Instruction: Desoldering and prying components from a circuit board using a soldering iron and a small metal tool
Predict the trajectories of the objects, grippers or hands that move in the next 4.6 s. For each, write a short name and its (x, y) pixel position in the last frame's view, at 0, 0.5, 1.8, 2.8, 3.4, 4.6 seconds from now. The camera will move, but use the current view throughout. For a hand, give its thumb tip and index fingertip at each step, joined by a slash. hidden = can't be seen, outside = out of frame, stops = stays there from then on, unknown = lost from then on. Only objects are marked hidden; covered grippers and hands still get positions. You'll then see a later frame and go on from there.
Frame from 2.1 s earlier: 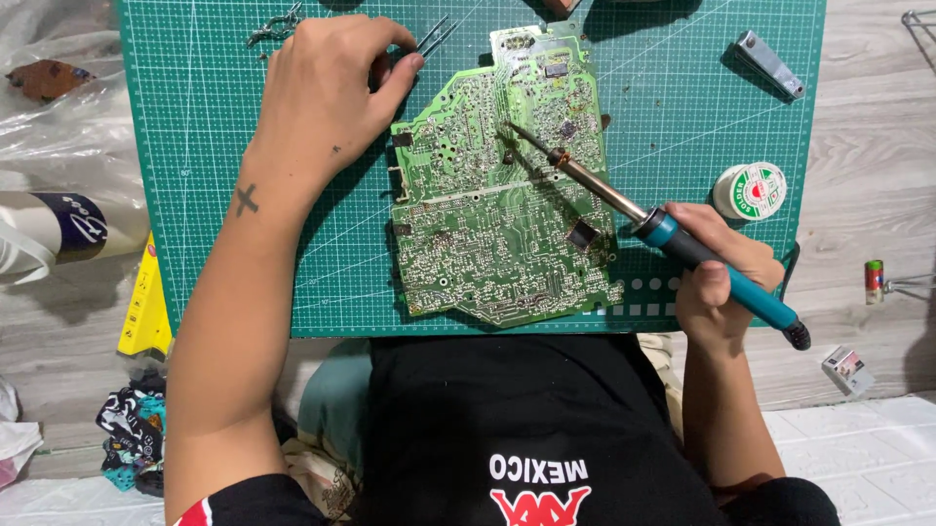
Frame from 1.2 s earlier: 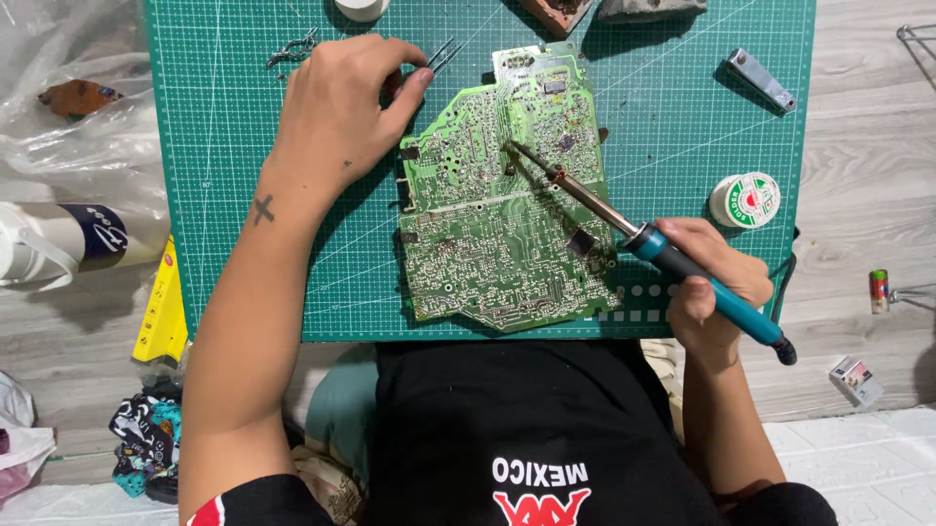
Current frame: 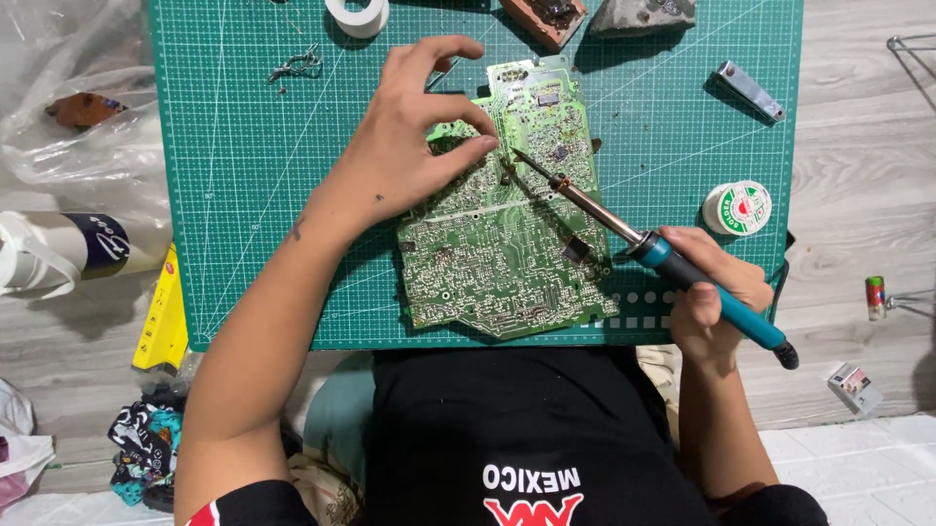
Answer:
teal-handled soldering iron: (652, 251) (641, 252) (638, 252) stops
left hand: (491, 143)/(487, 142) (460, 103)/(462, 102) (456, 92)/(456, 94) stops
right hand: (698, 282)/(667, 233) (680, 286)/(655, 237) stops

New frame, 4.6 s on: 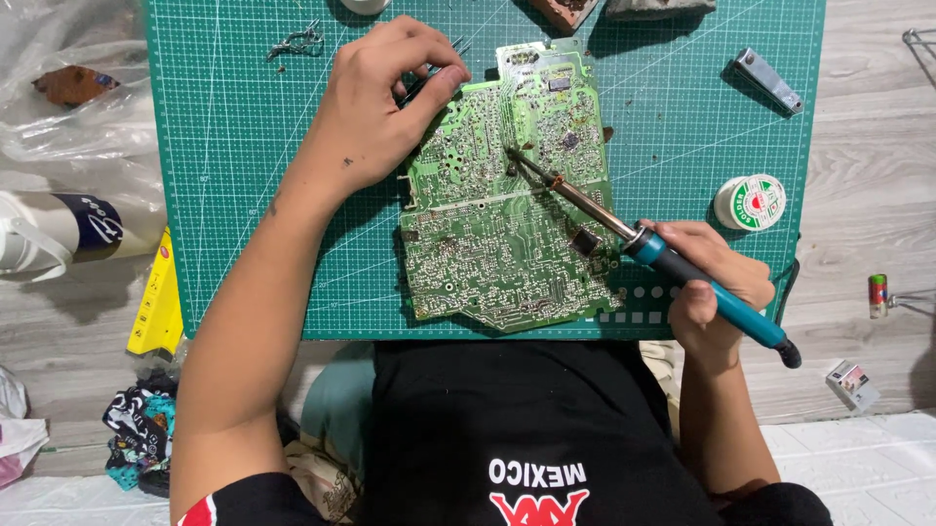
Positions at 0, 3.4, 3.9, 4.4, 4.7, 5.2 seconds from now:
teal-handled soldering iron: (646, 247) outside outside outside outside (659, 104)
left hand: (457, 73)/(457, 78) (377, 77)/(402, 46) (296, 52)/(337, 19) outside (431, 75)/(470, 56) (458, 118)/(478, 110)
right hand: (696, 281)/(663, 229) outside unknown

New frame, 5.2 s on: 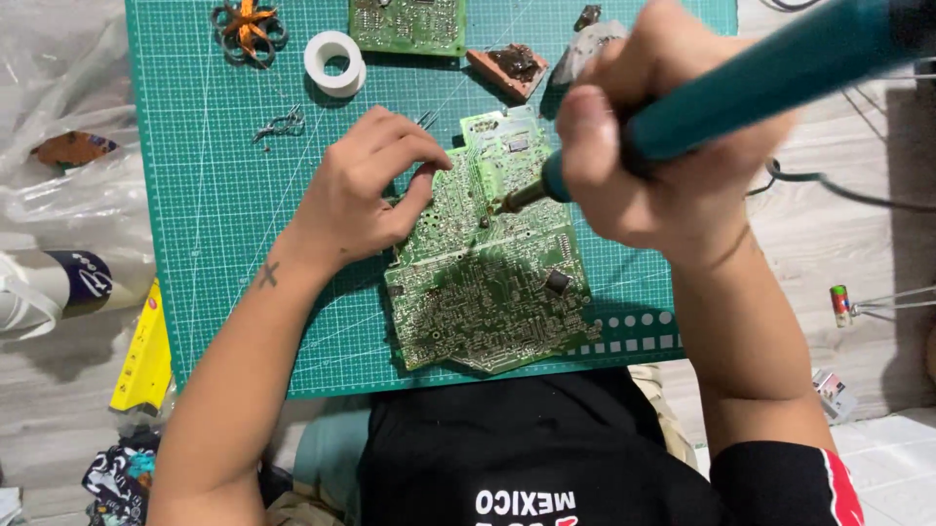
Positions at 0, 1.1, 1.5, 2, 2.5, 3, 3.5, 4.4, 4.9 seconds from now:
teal-handled soldering iron: (570, 174) (606, 204) (645, 209) (679, 185) (714, 145) (667, 156) (661, 155) (587, 196) (578, 197)
metal tweezers: (423, 124) (423, 124) (423, 124) (423, 124) (380, 145) (430, 223) (435, 216) (439, 221) (438, 225)
left hand: (425, 175)/(441, 169) (487, 208)/(490, 198) (500, 218)/(485, 215) (352, 125)/(377, 111) (376, 145)/(374, 127) (415, 225)/(427, 207) stops
right hand: (580, 89)/(635, 141) (615, 136)/(681, 187) (685, 142)/(720, 178) (744, 117)/(769, 140) (791, 89)/(778, 120) (742, 107)/(722, 116) (736, 109)/(722, 108) (624, 125)/(656, 154) (531, 147)/(571, 191)

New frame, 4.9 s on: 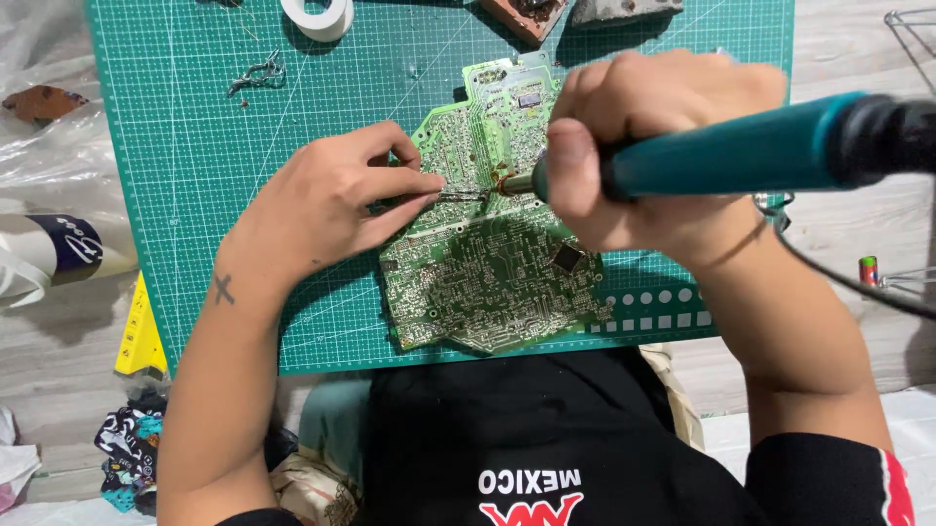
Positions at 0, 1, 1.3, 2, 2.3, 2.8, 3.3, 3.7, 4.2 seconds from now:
teal-handled soldering iron: (614, 172) (570, 183) (566, 183) (716, 138) (680, 240) (647, 285) (601, 307) (601, 308) (592, 309)
right hand: (559, 107)/(605, 165) (593, 102)/(661, 166) (588, 113)/(631, 171) (818, 115)/(756, 89) (742, 285)/(707, 239) (700, 329)/(671, 285) (616, 351)/(609, 318) (626, 362)/(617, 322) (611, 356)/(608, 323)

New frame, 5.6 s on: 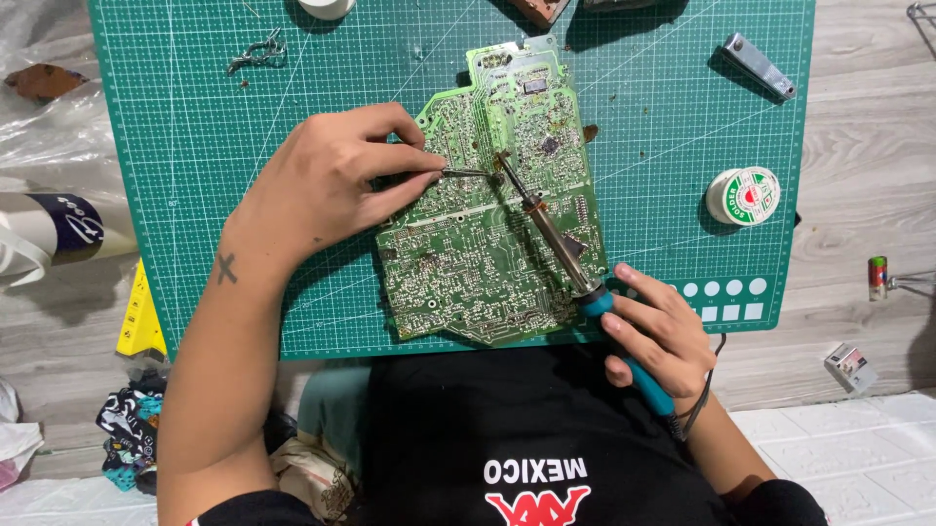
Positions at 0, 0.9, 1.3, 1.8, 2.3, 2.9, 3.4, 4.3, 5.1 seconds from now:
teal-handled soldering iron: (595, 302) (597, 299) (595, 301) (600, 300) (602, 299) (618, 311) (601, 312) stops
right hand: (599, 352)/(598, 320) (610, 353)/(605, 313) (604, 353)/(599, 313) (608, 354)/(606, 313) (613, 358)/(608, 311) (645, 358)/(629, 325) (622, 365)/(610, 324) (632, 358)/(619, 320) (629, 361)/(617, 320)

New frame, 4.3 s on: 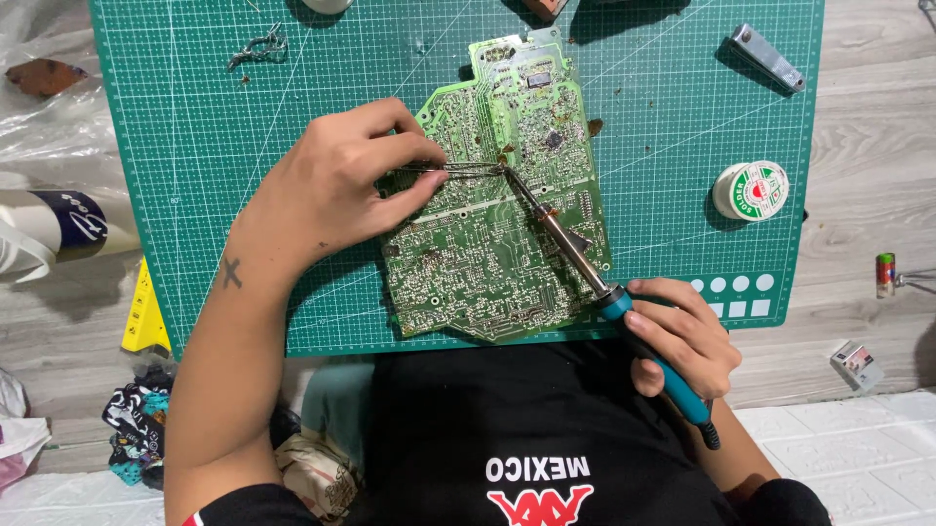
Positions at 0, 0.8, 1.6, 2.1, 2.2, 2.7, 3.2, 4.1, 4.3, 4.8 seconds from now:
teal-handled soldering iron: (614, 304) (613, 303) (604, 306) (603, 305) (604, 306) (607, 306) (603, 305) (593, 301) stops
right hand: (638, 355)/(625, 316) (636, 357)/(623, 316) (621, 358)/(612, 319) (621, 354)/(613, 317) (622, 355)/(613, 317) (622, 356)/(613, 318) (618, 360)/(614, 319) (597, 346)/(596, 311) stops

